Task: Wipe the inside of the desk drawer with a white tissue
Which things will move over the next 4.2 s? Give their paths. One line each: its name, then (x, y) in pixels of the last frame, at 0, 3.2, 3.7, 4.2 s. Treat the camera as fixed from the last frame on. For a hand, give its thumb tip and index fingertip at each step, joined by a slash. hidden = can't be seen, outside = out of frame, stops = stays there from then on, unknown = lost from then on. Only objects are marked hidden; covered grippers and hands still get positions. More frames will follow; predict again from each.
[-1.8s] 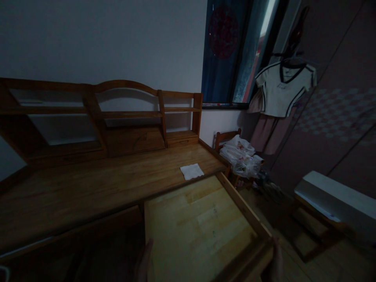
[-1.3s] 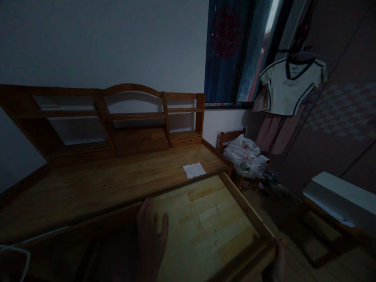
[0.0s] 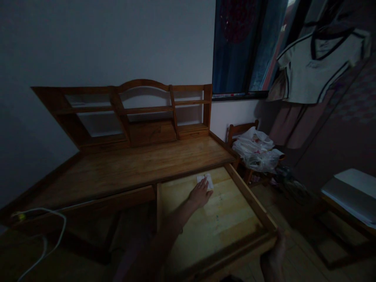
white tissue: (205, 183) (175, 184) (191, 198) (190, 197)
left hand: (211, 192)/(208, 182) (188, 192)/(178, 182) (199, 217)/(195, 199) (198, 216)/(194, 198)

